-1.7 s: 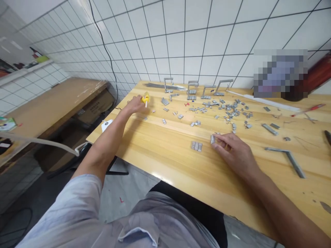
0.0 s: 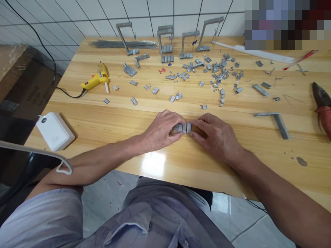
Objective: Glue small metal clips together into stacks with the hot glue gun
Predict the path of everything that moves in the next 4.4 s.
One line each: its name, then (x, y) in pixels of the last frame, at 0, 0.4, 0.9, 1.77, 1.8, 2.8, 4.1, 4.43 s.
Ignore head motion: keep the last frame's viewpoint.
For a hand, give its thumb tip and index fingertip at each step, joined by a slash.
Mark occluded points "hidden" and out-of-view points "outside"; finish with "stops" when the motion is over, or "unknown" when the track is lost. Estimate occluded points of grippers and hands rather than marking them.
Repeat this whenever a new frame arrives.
right hand: (191, 131)/(189, 123) (190, 131)/(188, 125) (190, 131)/(188, 126) (192, 132)/(188, 122) (192, 131)/(188, 123) (190, 131)/(188, 129) (190, 132)/(189, 132) (190, 131)/(187, 130)

